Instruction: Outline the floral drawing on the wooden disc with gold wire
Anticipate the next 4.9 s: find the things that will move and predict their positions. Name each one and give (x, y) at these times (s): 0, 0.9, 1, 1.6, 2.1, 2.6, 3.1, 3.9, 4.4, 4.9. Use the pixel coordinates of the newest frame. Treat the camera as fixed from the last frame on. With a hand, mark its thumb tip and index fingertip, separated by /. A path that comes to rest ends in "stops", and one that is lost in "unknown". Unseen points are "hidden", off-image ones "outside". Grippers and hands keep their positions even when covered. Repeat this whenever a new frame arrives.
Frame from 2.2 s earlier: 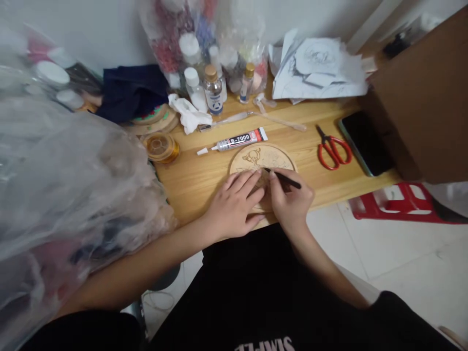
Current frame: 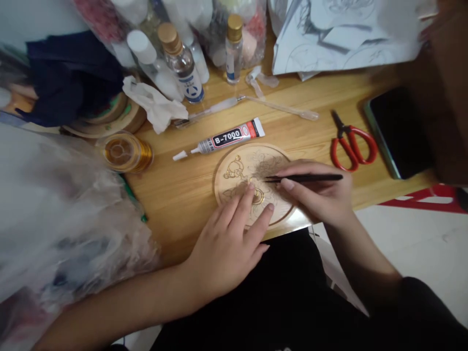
black tweezers: (304, 178) (312, 165) (310, 173) (277, 185) (276, 191) (278, 185) (274, 184) (275, 178) stops
left hand: (263, 237)/(267, 207) (247, 210)/(249, 195) (247, 213)/(249, 194) (247, 213)/(246, 191) (249, 215)/(248, 190) (248, 215)/(247, 191) (256, 230)/(247, 191) (252, 233)/(244, 194) (258, 243)/(257, 202) (257, 242)/(257, 202)
right hand: (282, 181)/(281, 175) (285, 168)/(283, 159) (282, 176)/(279, 168) (259, 189)/(251, 182) (260, 193)/(249, 183) (260, 189)/(249, 181) (258, 190)/(245, 184) (262, 185)/(248, 181) stops

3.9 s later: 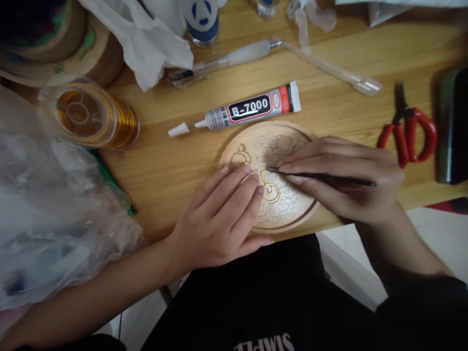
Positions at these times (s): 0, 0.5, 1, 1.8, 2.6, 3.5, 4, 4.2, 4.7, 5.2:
black tweezers: (322, 176) (324, 176) (322, 177) (319, 181) (316, 191) (309, 199) (311, 199) (311, 198) (313, 195) (319, 193)
left hand: (269, 238)/(263, 190) (274, 248)/(278, 200) (272, 245)/(277, 199) (271, 245)/(276, 202) (264, 239)/(275, 203) (265, 240)/(272, 205) (264, 241)/(273, 205) (264, 240)/(273, 205) (266, 239)/(273, 204) (269, 237)/(274, 205)
right hand: (293, 182)/(280, 177) (293, 181)/(282, 177) (291, 182)/(280, 178) (289, 183)/(277, 180) (288, 185)/(279, 176) (285, 192)/(280, 178) (285, 193)/(284, 177) (285, 192)/(281, 177) (286, 190)/(277, 178) (288, 189)/(285, 176)

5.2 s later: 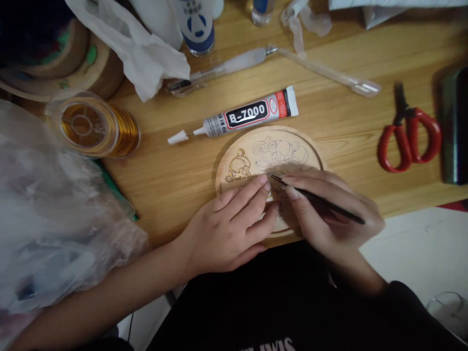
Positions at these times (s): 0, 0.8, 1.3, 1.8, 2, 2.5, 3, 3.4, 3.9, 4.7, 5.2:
black tweezers: (318, 198) (316, 198) (315, 201) (315, 202) (315, 202) (316, 201) (328, 200) (316, 201) (324, 184) (324, 176) (324, 177)
left hand: (269, 242)/(274, 209) (268, 241)/(273, 208) (269, 243)/(274, 208) (268, 239)/(261, 191) (269, 237)/(264, 192) stops
right hand: (288, 194)/(283, 181) (287, 192)/(281, 183) (288, 194)/(281, 186) (288, 194)/(281, 187) (288, 193)/(282, 187) (288, 195)/(284, 186) (294, 192)/(295, 181) (288, 195)/(283, 185) (292, 187)/(279, 185) (294, 183)/(278, 176) (295, 183)/(280, 178)

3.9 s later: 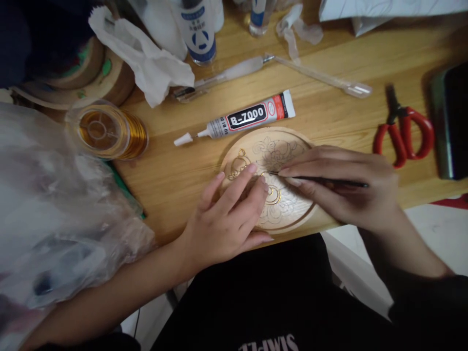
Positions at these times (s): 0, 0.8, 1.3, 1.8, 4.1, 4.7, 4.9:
black tweezers: (320, 179) (319, 171) (319, 173) (343, 152) (382, 155) (361, 153) (359, 158)
round wooden disc with floral drawing: (270, 180) (269, 179) (270, 179) (271, 179) (286, 203) (288, 197) (288, 191)
left hand: (278, 234)/(265, 190) (276, 233)/(266, 192) (277, 235)/(266, 190) (278, 238)/(264, 189) (204, 281)/(196, 284) (306, 245)/(288, 199) (308, 244)/(289, 195)
right hand: (291, 183)/(278, 181) (292, 180)/(277, 173) (293, 179)/(279, 175) (301, 162)/(300, 145) (333, 171)/(339, 151) (320, 162)/(322, 155) (324, 167)/(322, 158)

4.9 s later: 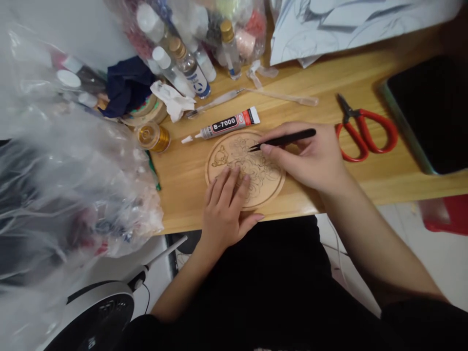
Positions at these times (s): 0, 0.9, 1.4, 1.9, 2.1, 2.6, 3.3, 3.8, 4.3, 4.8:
black tweezers: (282, 140) (273, 148) (267, 150) (267, 150) (267, 150) (268, 150) (269, 148) (271, 145) (262, 96) (250, 94)
left hand: (264, 217)/(250, 176) (266, 215)/(250, 178) (269, 216)/(251, 177) (269, 213)/(252, 173) (272, 215)/(253, 174) (269, 214)/(253, 173) (271, 207)/(250, 170) (267, 202)/(245, 170) (263, 202)/(243, 168) (261, 201)/(246, 168)
right hand: (261, 148)/(257, 142) (254, 157)/(248, 150) (252, 160)/(244, 154) (252, 160)/(244, 153) (252, 160)/(244, 153) (252, 159)/(247, 152) (252, 158)/(248, 151) (253, 152)/(249, 147) (234, 115)/(233, 108) (233, 106)/(237, 110)

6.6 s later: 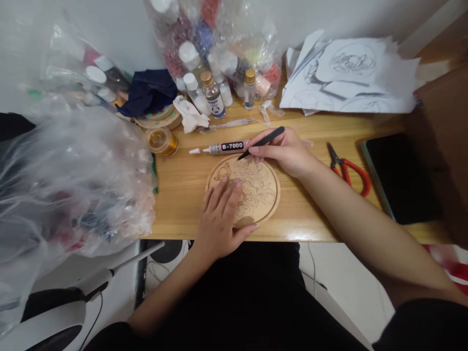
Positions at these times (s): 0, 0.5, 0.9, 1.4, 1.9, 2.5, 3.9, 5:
left hand: (257, 223)/(241, 182) (255, 221)/(236, 180) (264, 222)/(242, 179) (266, 225)/(245, 180) (257, 223)/(239, 179) (252, 220)/(235, 178) (251, 218)/(236, 185) (222, 203)/(216, 198)

